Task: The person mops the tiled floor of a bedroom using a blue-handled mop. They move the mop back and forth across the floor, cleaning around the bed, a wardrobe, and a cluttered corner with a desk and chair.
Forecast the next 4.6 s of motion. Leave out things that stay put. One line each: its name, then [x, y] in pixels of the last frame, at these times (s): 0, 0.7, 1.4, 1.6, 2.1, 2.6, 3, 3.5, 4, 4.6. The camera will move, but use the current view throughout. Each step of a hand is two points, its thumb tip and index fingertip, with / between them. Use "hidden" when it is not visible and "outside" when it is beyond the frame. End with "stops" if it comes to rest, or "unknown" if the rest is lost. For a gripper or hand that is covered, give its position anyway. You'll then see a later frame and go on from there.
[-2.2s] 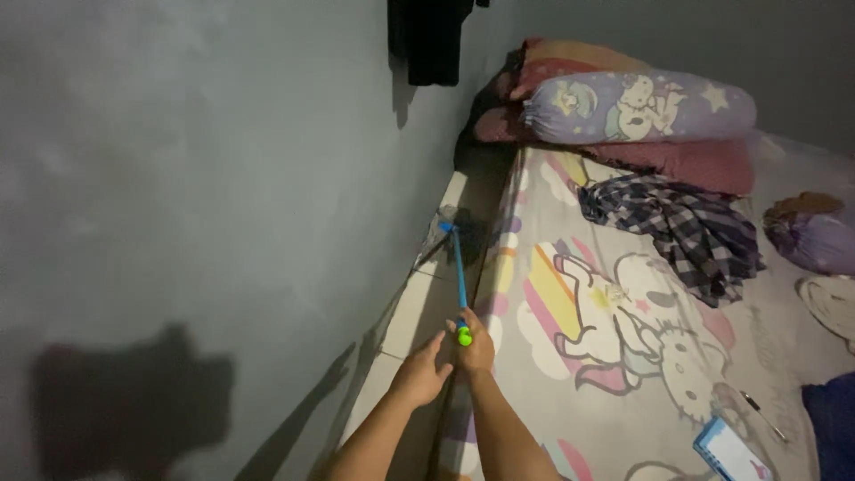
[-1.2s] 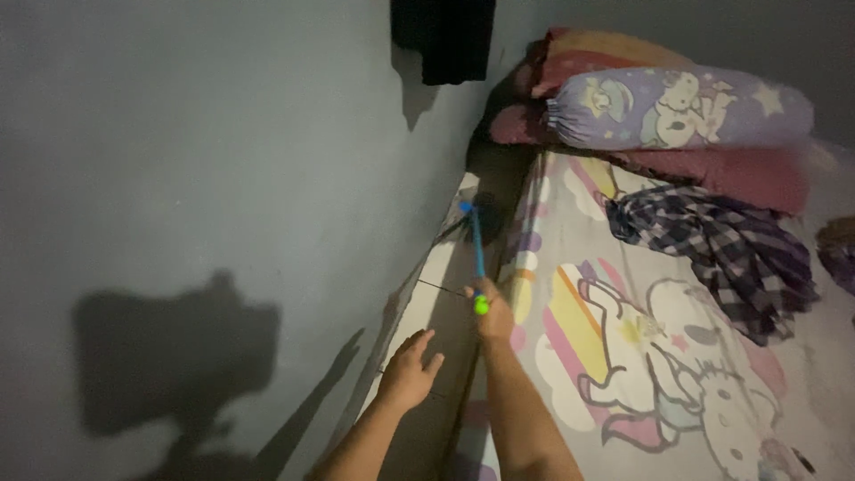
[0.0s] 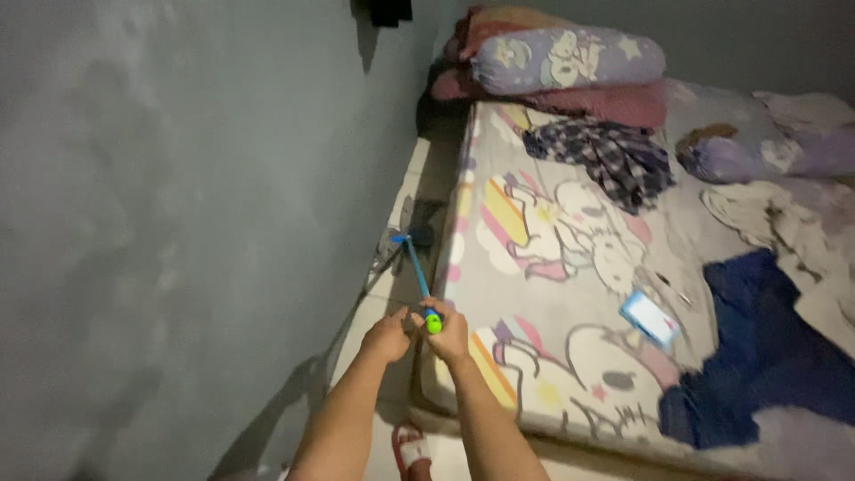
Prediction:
blue-handled string mop: [417, 267] [408, 343] outside outside outside outside outside outside outside outside
left hand: [405, 334]/[405, 308] [457, 357]/[454, 354] [519, 444]/[520, 444] outside/[555, 479] outside outside outside outside outside outside
right hand: [412, 316]/[421, 303] [453, 389]/[456, 373] outside/[565, 449] [656, 469]/[621, 452] outside outside outside outside outside unknown

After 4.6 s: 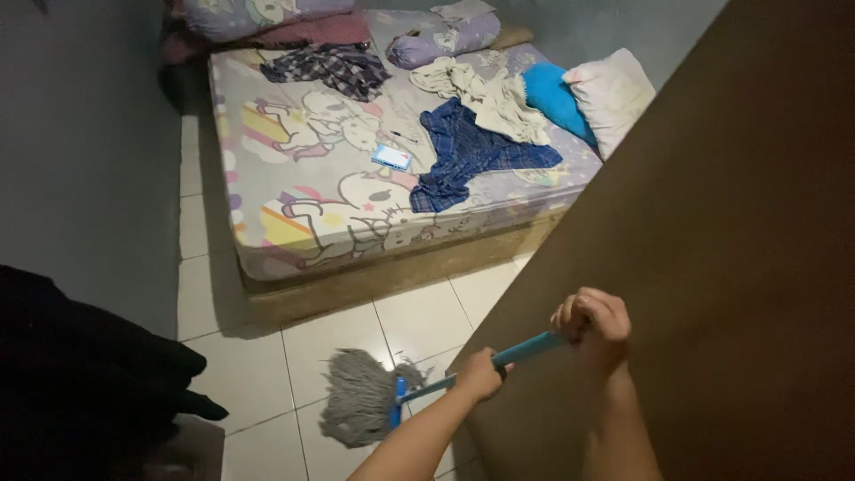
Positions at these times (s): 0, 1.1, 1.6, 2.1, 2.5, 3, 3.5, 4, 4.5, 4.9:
blue-handled string mop: [434, 386] [350, 433] [337, 453] [422, 447] [438, 450] outside outside outside outside outside
left hand: [511, 366]/[498, 365] [419, 400]/[417, 402] [406, 411]/[396, 403] [477, 393]/[463, 382] [499, 425]/[486, 420] outside outside outside outside outside
right hand: [575, 301]/[583, 328] [524, 341]/[525, 360] [489, 351]/[495, 371] [509, 344]/[516, 372] [454, 435]/[465, 448] outside outside outside outside outside

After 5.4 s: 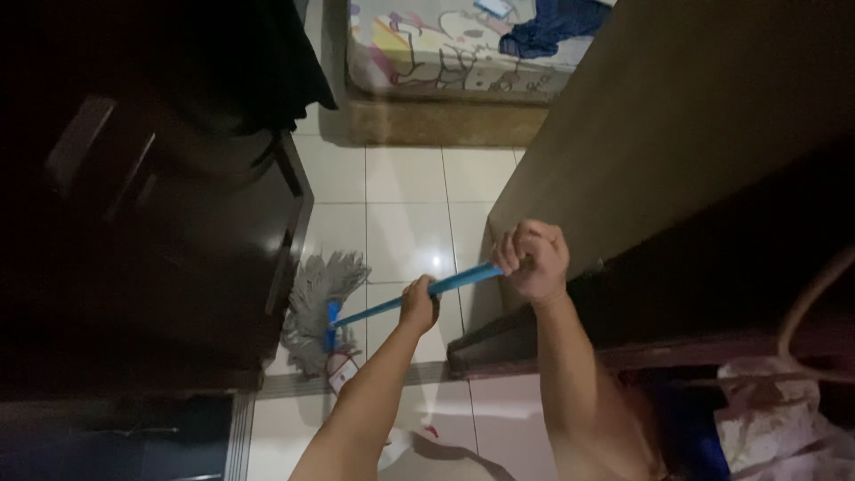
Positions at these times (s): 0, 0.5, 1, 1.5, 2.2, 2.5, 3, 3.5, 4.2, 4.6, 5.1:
blue-handled string mop: [382, 307] [444, 284] [457, 299] [354, 396] outside outside outside outside outside outside outside
left hand: [441, 295]/[438, 288] [469, 272]/[472, 268] [510, 306]/[502, 310] [440, 364]/[433, 360] outside outside/[384, 476] outside/[554, 479] outside/[664, 467] outside outside outside
right hand: [514, 246]/[526, 263] [459, 266]/[472, 286] [510, 281]/[529, 307] [516, 380]/[521, 398] outside outside outside outside outside outside outside

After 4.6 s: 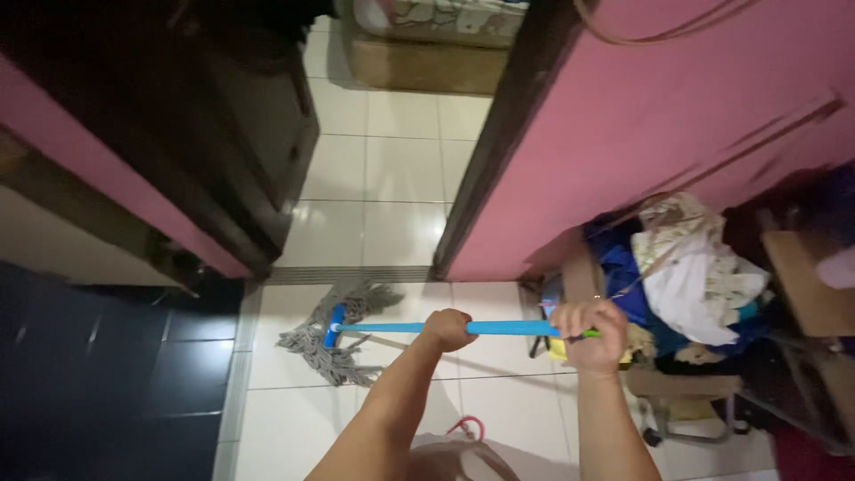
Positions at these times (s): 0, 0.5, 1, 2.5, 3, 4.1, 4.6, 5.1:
blue-handled string mop: [398, 327] [270, 343] [258, 362] [532, 409] [394, 415] [323, 471] [524, 474] outside
left hand: [475, 336]/[468, 331] [349, 352]/[344, 345] [327, 368]/[318, 349] [617, 412]/[593, 402] [469, 402]/[460, 400] [392, 434]/[376, 433] [570, 436]/[562, 434] [696, 475]/[672, 467]
right hand: [595, 318]/[587, 330] [411, 347]/[404, 355] [397, 355]/[388, 380] outside/[823, 422] [632, 395]/[606, 412] [499, 440]/[487, 465] [781, 451]/[760, 467] outside

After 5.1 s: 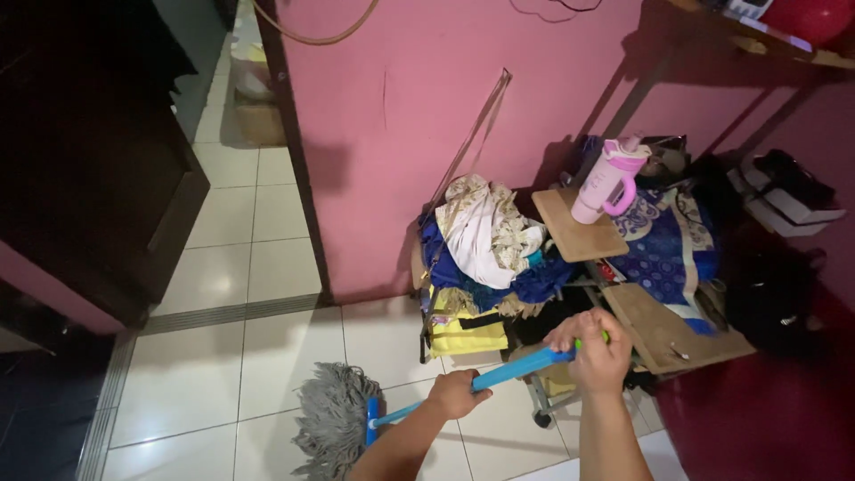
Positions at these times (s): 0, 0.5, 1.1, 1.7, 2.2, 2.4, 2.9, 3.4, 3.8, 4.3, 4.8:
blue-handled string mop: [407, 410] [292, 475] outside outside [419, 471] [499, 447] [571, 432] [491, 479] outside outside outside
left hand: [492, 392]/[477, 394] [386, 455]/[378, 448] outside outside [473, 445]/[455, 429] [536, 439]/[518, 421] [626, 446]/[618, 442] [578, 468]/[564, 455] outside outside outside
right hand: [587, 314]/[579, 344] [490, 399]/[472, 426] outside outside [623, 473]/outside outside [765, 448]/outside [775, 428]/[757, 463] [550, 450]/[532, 475] outside outside

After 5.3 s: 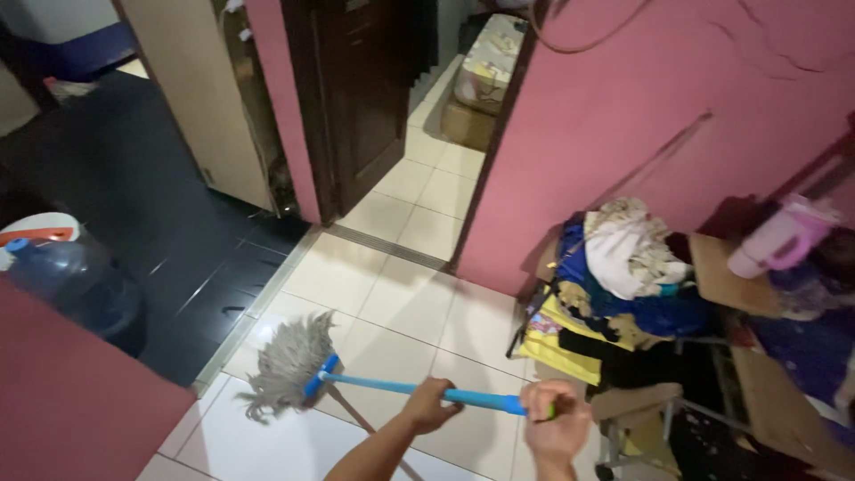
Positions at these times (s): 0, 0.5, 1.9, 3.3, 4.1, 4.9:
blue-handled string mop: [381, 385] [481, 439] [257, 441] outside outside outside
left hand: [461, 406]/[455, 396] [566, 448]/[548, 444] [342, 428]/[334, 432] outside [396, 455]/[390, 450] outside
right hand: [558, 401]/[540, 395] [731, 417]/[711, 417] [402, 392]/[402, 411] outside [445, 432]/[452, 455] [501, 431]/[505, 454]

